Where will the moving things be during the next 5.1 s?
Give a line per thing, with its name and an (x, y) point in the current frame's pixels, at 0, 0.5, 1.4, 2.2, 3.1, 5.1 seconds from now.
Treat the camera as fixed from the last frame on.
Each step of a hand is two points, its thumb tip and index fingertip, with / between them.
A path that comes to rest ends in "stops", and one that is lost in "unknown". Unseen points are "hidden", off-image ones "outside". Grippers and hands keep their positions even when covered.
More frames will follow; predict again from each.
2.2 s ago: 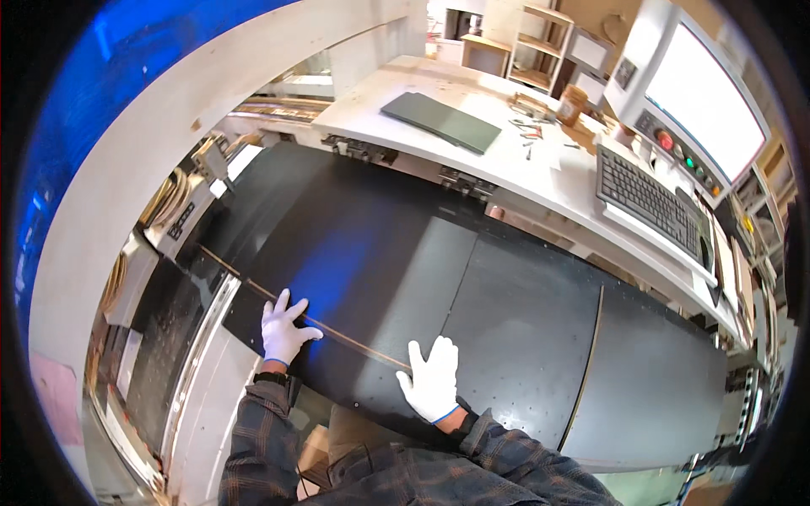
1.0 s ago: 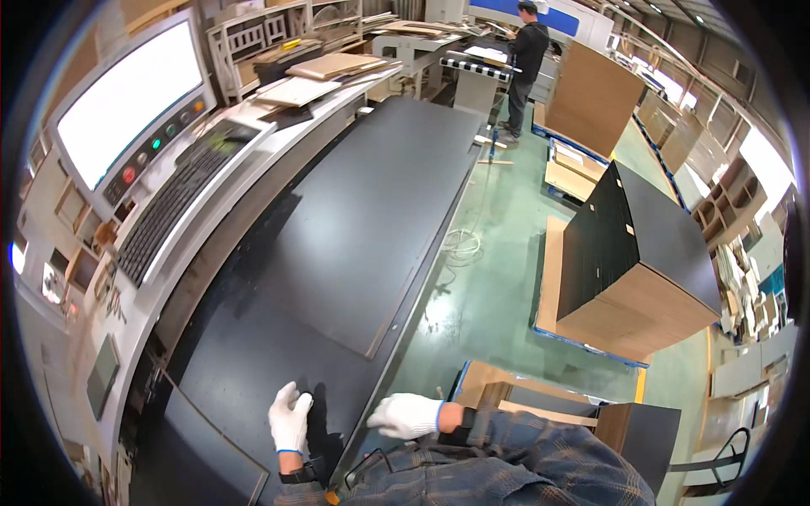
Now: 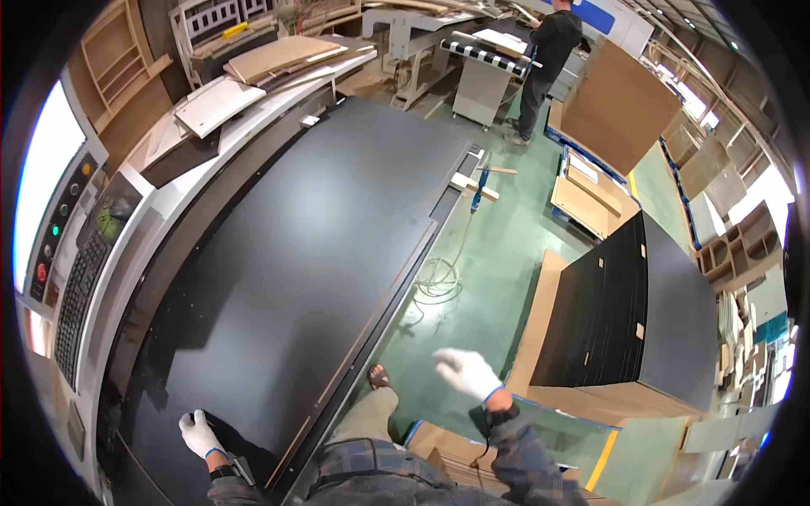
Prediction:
blue air blow gun: (480, 190) (480, 190) (504, 140) (254, 425) (197, 226) (389, 266)
left hand: (196, 412)/(187, 414) (222, 402)/(206, 403) (279, 477)/(270, 469) (250, 476)/(246, 470) (267, 468)/(258, 465) (266, 472)/(257, 471)
right hand: (442, 368)/(438, 359) (494, 221)/(502, 206) (501, 129)/(497, 128) (269, 381)/(260, 380) (203, 223)/(204, 219) (436, 269)/(436, 264)

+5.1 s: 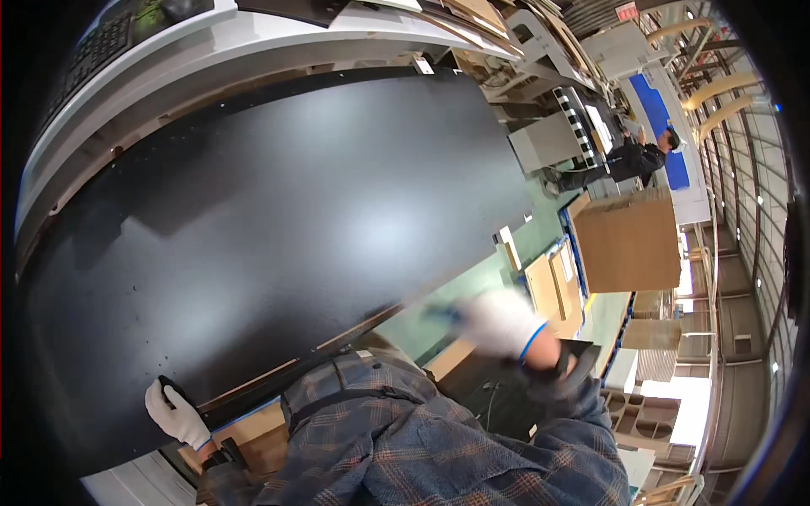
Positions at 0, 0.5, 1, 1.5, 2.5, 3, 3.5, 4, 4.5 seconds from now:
large black panel: (354, 209) (354, 209) (354, 209) (354, 209) (354, 209) (354, 209) (354, 209) (368, 189) (363, 181)
blue air blow gun: (445, 314) (538, 251) (513, 240) (516, 244) (516, 244) (516, 244) (516, 244) (516, 242) (615, 242)
left hand: (162, 388)/(153, 381) (164, 391)/(146, 382) (251, 404)/(233, 403) (195, 391)/(170, 400) (152, 324)/(161, 346) (179, 303)/(168, 308) (243, 276)/(240, 298) (240, 272)/(242, 291) (236, 277)/(243, 297)
right hand: (461, 324)/(460, 316) (532, 263)/(532, 253) (511, 246)/(512, 247) (501, 277)/(505, 284) (446, 241)/(456, 217) (483, 282)/(482, 273) (503, 263)/(499, 248) (500, 245)/(505, 237) (602, 242)/(601, 219)

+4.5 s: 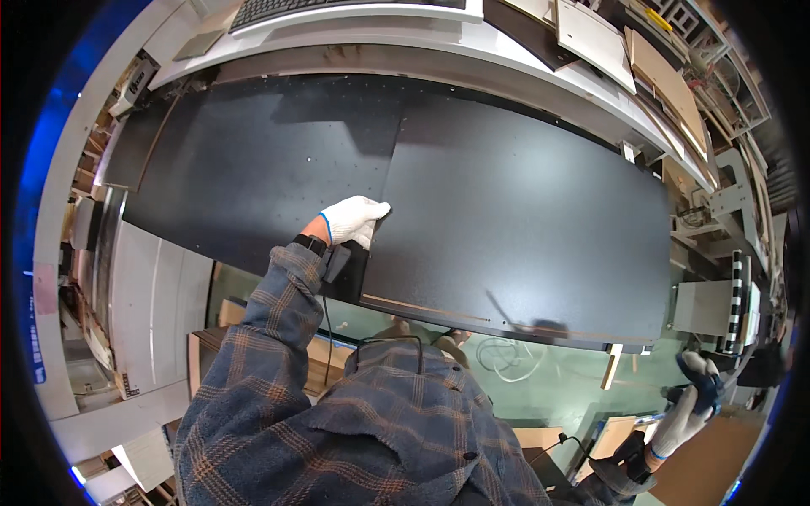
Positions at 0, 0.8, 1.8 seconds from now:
blue air blow gun: (700, 379) (355, 239) (417, 97)
right hand: (690, 385)/(702, 363) (429, 272)/(442, 265) (441, 119)/(463, 114)

